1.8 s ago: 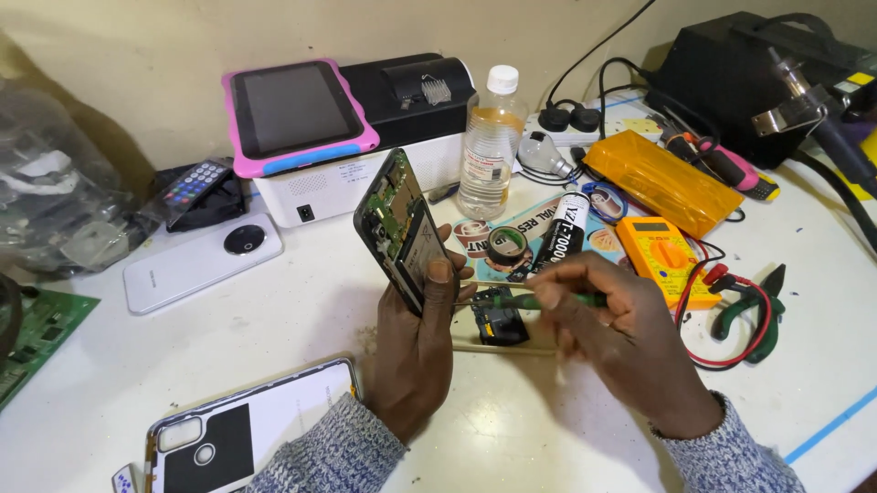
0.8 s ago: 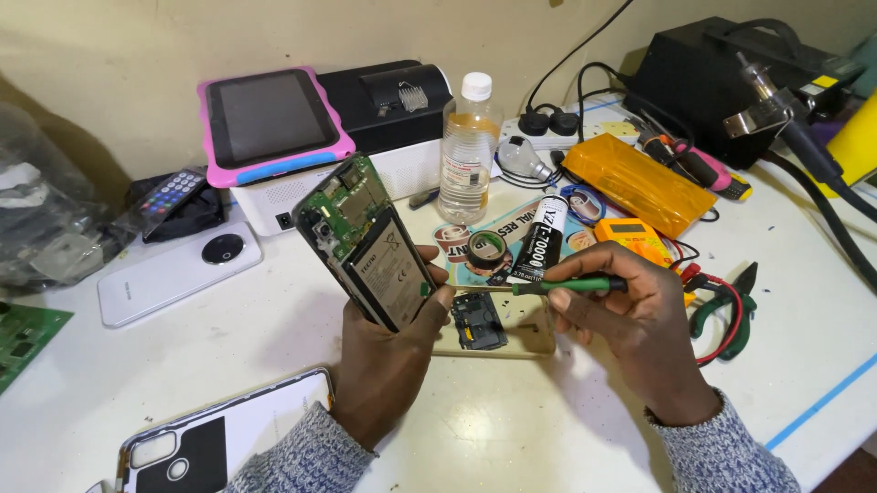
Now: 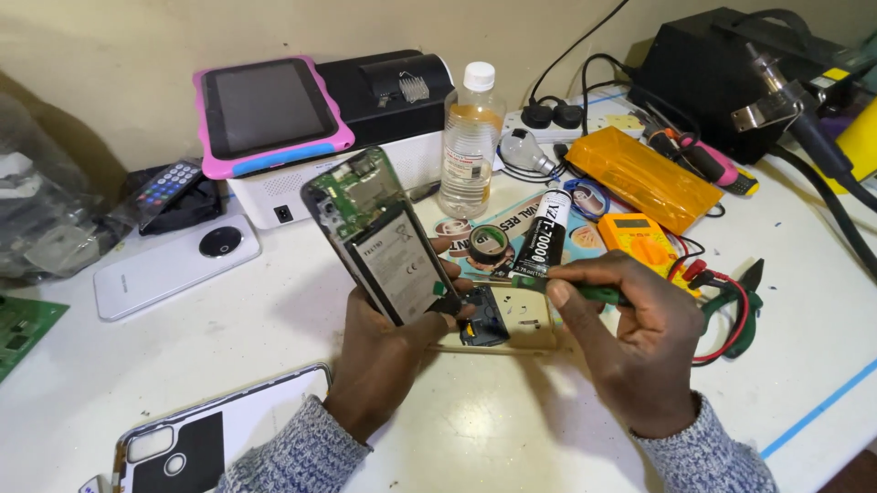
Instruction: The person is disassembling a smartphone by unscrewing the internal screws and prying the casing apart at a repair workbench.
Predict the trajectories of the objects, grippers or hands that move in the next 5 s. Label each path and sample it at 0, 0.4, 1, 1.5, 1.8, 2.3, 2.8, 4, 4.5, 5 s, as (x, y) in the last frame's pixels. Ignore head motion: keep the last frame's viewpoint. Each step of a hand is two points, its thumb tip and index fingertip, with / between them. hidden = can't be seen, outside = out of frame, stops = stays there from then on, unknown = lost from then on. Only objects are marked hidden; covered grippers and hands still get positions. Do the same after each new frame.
opened smartphone: (380, 237) (371, 242) (380, 245) (386, 248) (395, 250) (397, 252) (436, 248) (429, 267) (458, 272) (485, 284)
green-handled screwdriver: (545, 286) (523, 300) (523, 298) (528, 297) (525, 292) (536, 261) (559, 271) (550, 275) (577, 306) (570, 322)
Tecno phone battery: (399, 267) (391, 263) (401, 272) (408, 274) (415, 276) (419, 272) (452, 277) (449, 289) (474, 296) (476, 347)
left hand: (456, 319)/(447, 246) (455, 318)/(445, 239) (455, 303)/(444, 239) (454, 306)/(446, 248) (451, 308)/(456, 260) (449, 295)/(456, 252) (473, 294)/(456, 239) (470, 317)/(481, 277) (496, 322)/(501, 286) (486, 346)/(489, 274)
right hand: (555, 285)/(559, 275) (531, 300)/(535, 291) (524, 307)/(528, 293) (527, 293)/(520, 292) (513, 303)/(523, 266) (541, 251)/(534, 251) (562, 271)/(555, 258) (553, 290)/(549, 262) (587, 300)/(582, 291) (570, 333)/(569, 311)

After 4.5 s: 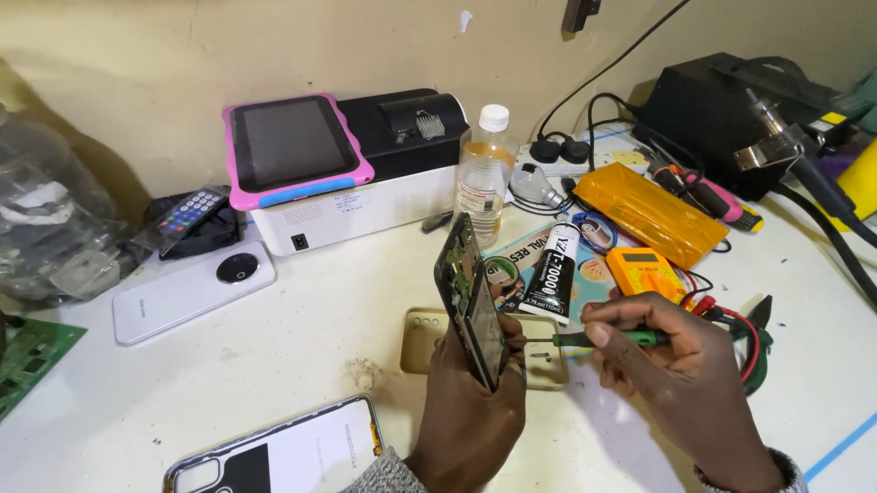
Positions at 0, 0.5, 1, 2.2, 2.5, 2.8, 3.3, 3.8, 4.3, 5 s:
opened smartphone: (470, 304) (497, 317) (479, 409) (437, 380) (416, 371) (445, 381) (407, 373) (400, 365) (408, 354) (429, 330)
green-handled screwdriver: (586, 340) (581, 357) (605, 451) (600, 416) (606, 417) (614, 416) (618, 457) (595, 465) (566, 428) (503, 400)
Tecno phone battery: (485, 329) (488, 380) (492, 443) (463, 409) (441, 400) (465, 409) (425, 389) (422, 383) (427, 370) (445, 345)
small black plastic speaker cover: hidden hidden hidden hidden hidden hidden (481, 456) (474, 446) (471, 436) (473, 422)
left hand: (508, 354)/(512, 319) (498, 379)/(501, 308) (510, 485)/(508, 408) (505, 442)/(496, 375) (506, 423)/(479, 372) (512, 426)/(507, 392) (455, 381)/(483, 344) (421, 368)/(477, 337) (392, 359)/(477, 328) (405, 336)/(479, 318)
right hand: (597, 334)/(591, 325) (582, 369)/(580, 346) (605, 472)/(612, 418) (605, 436)/(603, 402) (617, 439)/(615, 408) (624, 432)/(623, 403) (615, 450)/(628, 444) (595, 466)/(603, 450) (578, 458)/(595, 422) (500, 410)/(486, 388)

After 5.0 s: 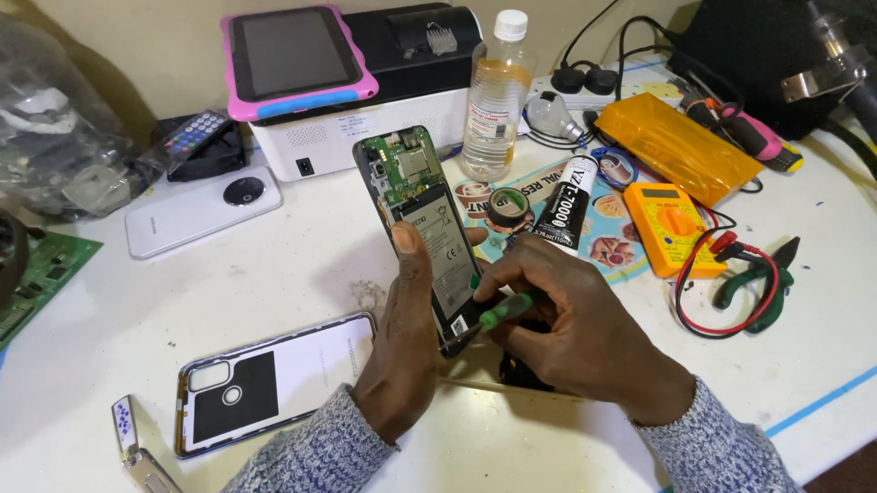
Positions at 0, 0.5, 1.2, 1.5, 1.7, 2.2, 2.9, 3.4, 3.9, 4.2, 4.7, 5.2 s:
opened smartphone: (428, 240) (445, 232) (437, 238) (392, 226) (384, 227) (419, 250) (463, 273) (482, 288) (479, 267) (481, 267) (485, 287) (486, 298)
green-handled screwdriver: (500, 314) (506, 380) (524, 384) (534, 386) (536, 377) (623, 276) (628, 300) (639, 300) (645, 301) (648, 304) (642, 302) (639, 304)
Tecno phone battery: (443, 255) (456, 250) (454, 257) (403, 238) (396, 240) (428, 264) (465, 277) (479, 283) (478, 267) (482, 270) (483, 283) (481, 290)
small black plastic speaker cover: (467, 330) (465, 331) (470, 332) (487, 322) (482, 323) hidden hidden hidden hidden hidden hidden hidden
left hand: (400, 238)/(481, 235) (416, 224)/(481, 220) (440, 233)/(500, 220) (429, 231)/(440, 194) (425, 235)/(442, 194) (456, 254)/(485, 212) (495, 226)/(534, 201) (506, 219)/(545, 195) (537, 182)/(582, 160) (552, 183)/(600, 158) (492, 282)/(527, 252) (487, 268)/(532, 259)
right hand: (496, 324)/(483, 301) (453, 355)/(464, 325) (474, 348)/(479, 318) (507, 354)/(495, 344) (483, 396)/(487, 343) (569, 259)/(544, 286) (562, 325)/(562, 349) (577, 336)/(567, 353) (591, 334)/(578, 343) (597, 333)/(581, 336) (581, 335)/(584, 365) (570, 326)/(582, 362)

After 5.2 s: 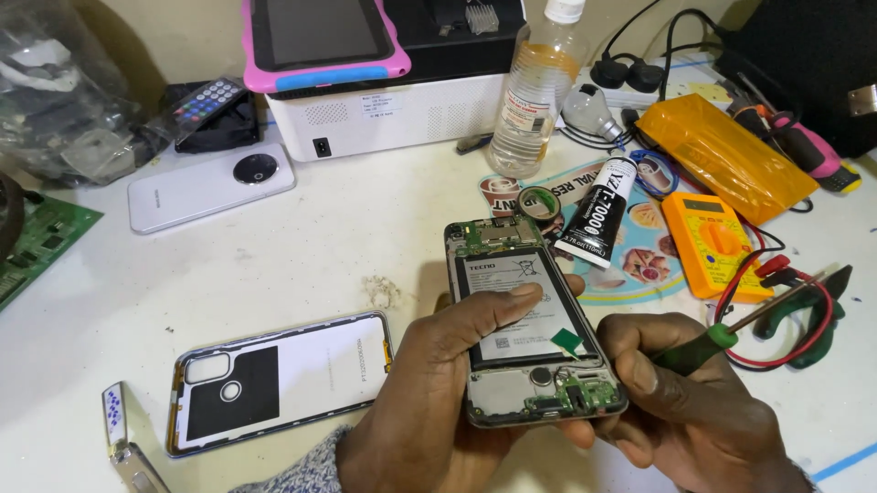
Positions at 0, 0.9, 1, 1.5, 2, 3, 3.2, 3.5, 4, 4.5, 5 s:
opened smartphone: (526, 318) (522, 290) (521, 288) (520, 276) (520, 274) (483, 311) (482, 311) (488, 305) (471, 288) (467, 294) (476, 306)
green-handled screwdriver: (710, 344) (711, 349) (712, 348) (717, 347) (717, 349) (669, 123) (596, 153) (584, 175) (617, 173) (616, 253) (614, 247)
Tecno phone battery: (522, 308) (524, 297) (527, 297) (532, 290) (532, 292) (488, 324) (488, 325) (492, 328) (479, 314) (474, 304) (485, 315)
left hand: (534, 286)/(581, 277) (557, 294)/(581, 245) (561, 288)/(585, 239) (610, 449)/(566, 299) (606, 466)/(569, 299) (528, 330)/(535, 272) (526, 329)/(543, 284) (521, 328)/(528, 283) (511, 357)/(505, 297) (488, 314)/(508, 255) (499, 333)/(515, 277)
right hand: (626, 362)/(630, 400) (635, 370)/(622, 392) (638, 370)/(627, 391) (642, 373)/(634, 396) (645, 371)/(632, 377) (567, 113)/(574, 156) (544, 169)/(530, 179) (536, 188)/(540, 207) (526, 210)/(566, 203) (478, 246)/(573, 276) (486, 256)/(575, 266)

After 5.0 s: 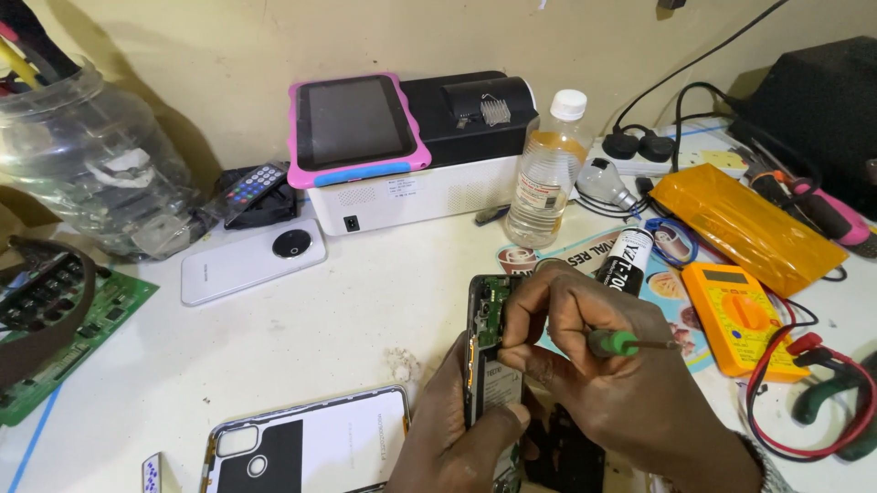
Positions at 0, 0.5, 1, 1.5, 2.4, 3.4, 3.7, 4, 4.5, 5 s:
opened smartphone: (493, 388) (472, 366) (466, 364) (463, 357) (481, 379) (468, 367) (475, 374) (461, 361) (440, 339) (430, 329)
green-handled screwdriver: (619, 342) (606, 385) (591, 342) (576, 337) (576, 324) (559, 360) (560, 357) (546, 357) (507, 389) (540, 385)
Tecno phone battery: (502, 397) (478, 384) (472, 389) (467, 384) (481, 407) (465, 393) (472, 399) (458, 380) (438, 361) (448, 378)
left hand: (515, 417)/(530, 359) (491, 390)/(495, 334) (485, 238)/(399, 137) (487, 256)/(449, 193) (626, 383)/(473, 182) (482, 296)/(445, 286) (468, 262)/(473, 293) (421, 265)/(477, 309) (414, 269)/(482, 275) (395, 257)/(481, 307)
right hand: (500, 344)/(583, 361) (497, 329)/(573, 376) (490, 325)/(565, 368) (495, 333)/(578, 362) (477, 377)/(551, 362) (470, 372)/(552, 367) (476, 365)/(558, 365) (463, 367)/(542, 368) (417, 427)/(507, 388) (437, 388)/(525, 389)

